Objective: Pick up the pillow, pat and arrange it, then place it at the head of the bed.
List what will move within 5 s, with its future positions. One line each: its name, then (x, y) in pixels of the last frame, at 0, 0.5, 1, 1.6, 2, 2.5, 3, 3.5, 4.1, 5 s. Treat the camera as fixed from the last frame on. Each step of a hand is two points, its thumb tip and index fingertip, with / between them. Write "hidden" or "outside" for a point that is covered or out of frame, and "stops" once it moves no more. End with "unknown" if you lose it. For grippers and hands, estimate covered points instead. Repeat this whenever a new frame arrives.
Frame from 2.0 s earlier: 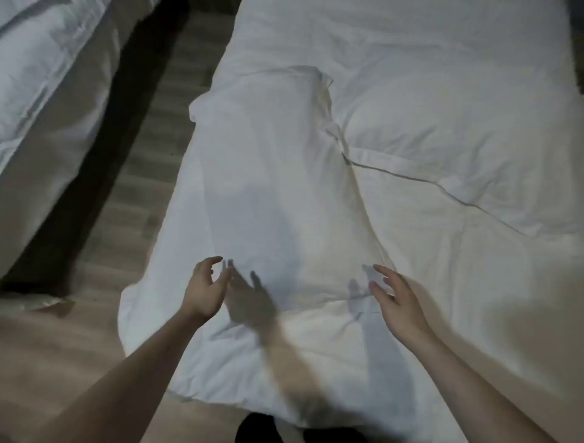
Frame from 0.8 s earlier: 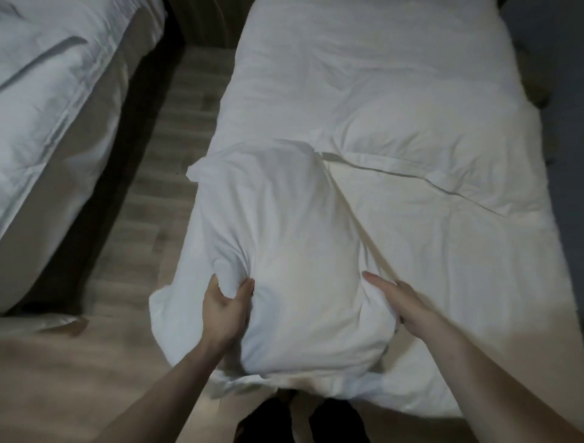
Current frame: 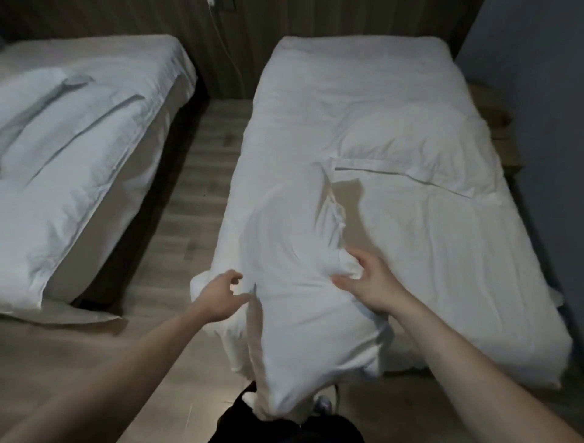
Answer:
white pillow: (306, 297) (238, 288) (150, 293) (112, 179) (66, 134) (97, 88) (152, 40) (182, 4) outside outside
left hand: (251, 299)/(239, 281) (168, 224)/(185, 173) (123, 233)/(125, 236) (72, 156)/(70, 162) (43, 112)/(42, 113) (85, 67)/(85, 67) (136, 34)/(133, 30) (174, 4)/outside outside outside
right hand: (336, 280)/(335, 266) (221, 253)/(227, 242) (160, 255)/(172, 248) (183, 181)/(190, 170) (151, 151)/(155, 144) (173, 110)/(190, 114) (221, 47)/(228, 58) (241, 20)/(245, 26) outside/(286, 3) outside

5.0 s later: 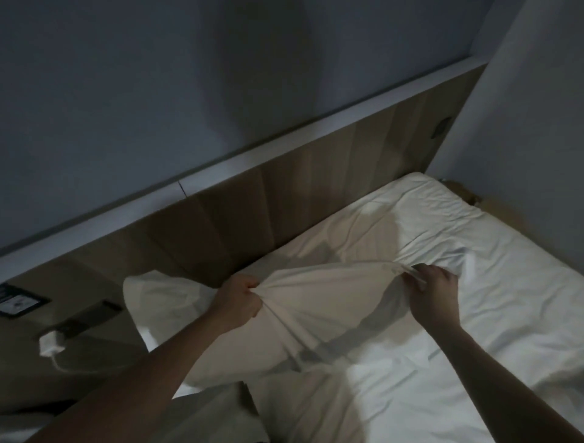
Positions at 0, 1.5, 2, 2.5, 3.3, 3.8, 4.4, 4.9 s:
white pillow: (297, 315) (290, 237) (279, 234) (269, 235) (270, 244) (258, 242) (270, 244) (271, 241)
right hand: (411, 277)/(413, 283) (310, 208)/(337, 225) (288, 208)/(289, 209) (285, 217)/(283, 210) (223, 249)/(225, 235) (209, 240)/(201, 237) (232, 246)/(242, 229) (233, 228)/(237, 229)

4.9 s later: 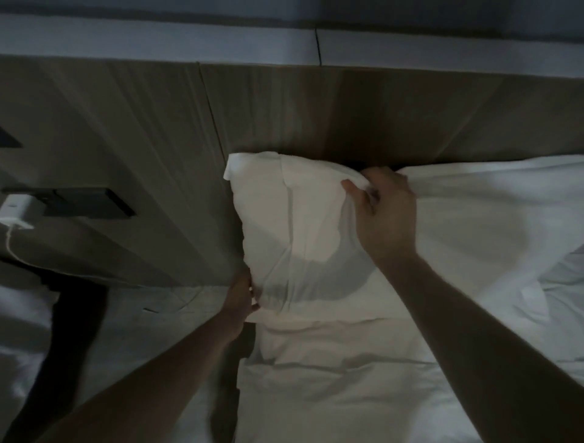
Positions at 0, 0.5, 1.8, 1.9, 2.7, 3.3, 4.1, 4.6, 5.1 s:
white pillow: (411, 247) (462, 241) (430, 247) (423, 239) (413, 240) (398, 246) (400, 247) (389, 248) (405, 254)
left hand: (252, 273)/(259, 272) (428, 215)/(441, 178) (525, 216)/outside (520, 220)/(564, 186) (501, 206)/(534, 196) (475, 211)/(504, 187) (463, 186)/(495, 181) (484, 226)/(510, 193) (479, 223)/(504, 190)
right hand: (353, 184)/(357, 189) (447, 273)/(477, 260) (480, 292)/(480, 302) (501, 290)/(501, 302) (462, 301)/(452, 304) (434, 312)/(434, 309) (500, 285)/(519, 296) (541, 287)/(523, 297) outside

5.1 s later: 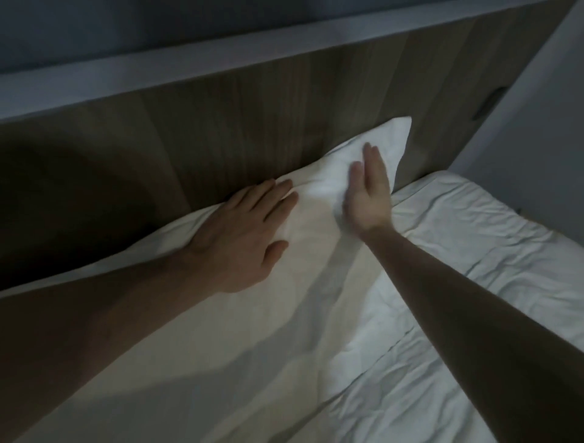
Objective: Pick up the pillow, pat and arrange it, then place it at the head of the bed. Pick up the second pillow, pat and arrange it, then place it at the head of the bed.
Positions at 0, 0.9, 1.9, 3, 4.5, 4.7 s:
white pillow: (255, 297) (207, 322) (151, 221) stops
left hand: (282, 240)/(288, 194) (73, 373)/(65, 300) unknown
right hand: (357, 164)/(369, 148) (302, 251)/(335, 228) unknown

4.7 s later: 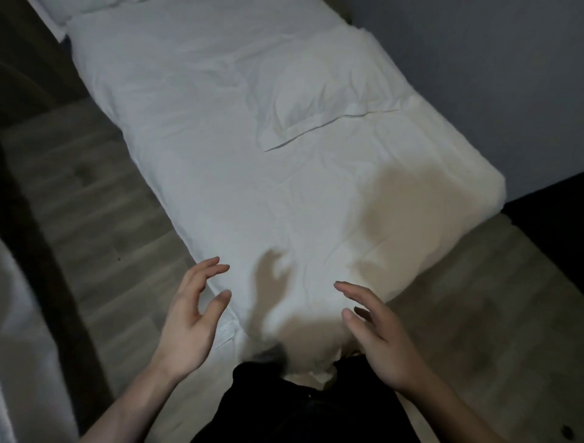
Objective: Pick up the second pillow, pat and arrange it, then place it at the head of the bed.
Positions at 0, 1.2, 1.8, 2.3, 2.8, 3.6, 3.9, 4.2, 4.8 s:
left hand: (224, 292)/(230, 270) (535, 210)/(521, 192) (568, 143)/(550, 134) outside/(580, 118) outside/(565, 86) (528, 25)/(505, 38) (446, 7)/(429, 15) (401, 29)/(388, 42) (346, 71)/(346, 104)
right hand: (346, 311)/(335, 287) outside outside outside outside/(581, 42) outside outside outside (347, 30)/(335, 33)

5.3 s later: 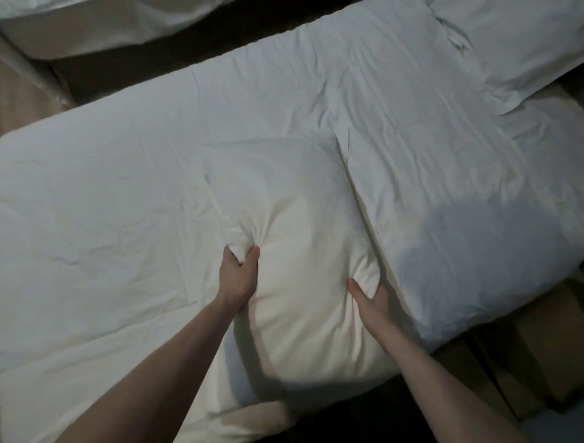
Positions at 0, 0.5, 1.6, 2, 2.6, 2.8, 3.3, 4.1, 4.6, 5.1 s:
white pillow: (297, 269) (320, 361) outside outside outside outside outside outside outside outside
left hand: (256, 247)/(249, 251) (229, 319)/(225, 311) (553, 179)/(522, 174) (581, 148)/outside outside outside outside outside outside outside
right hand: (346, 277)/(362, 272) (399, 342)/(406, 322) outside outside outside outside outside outside outside outside

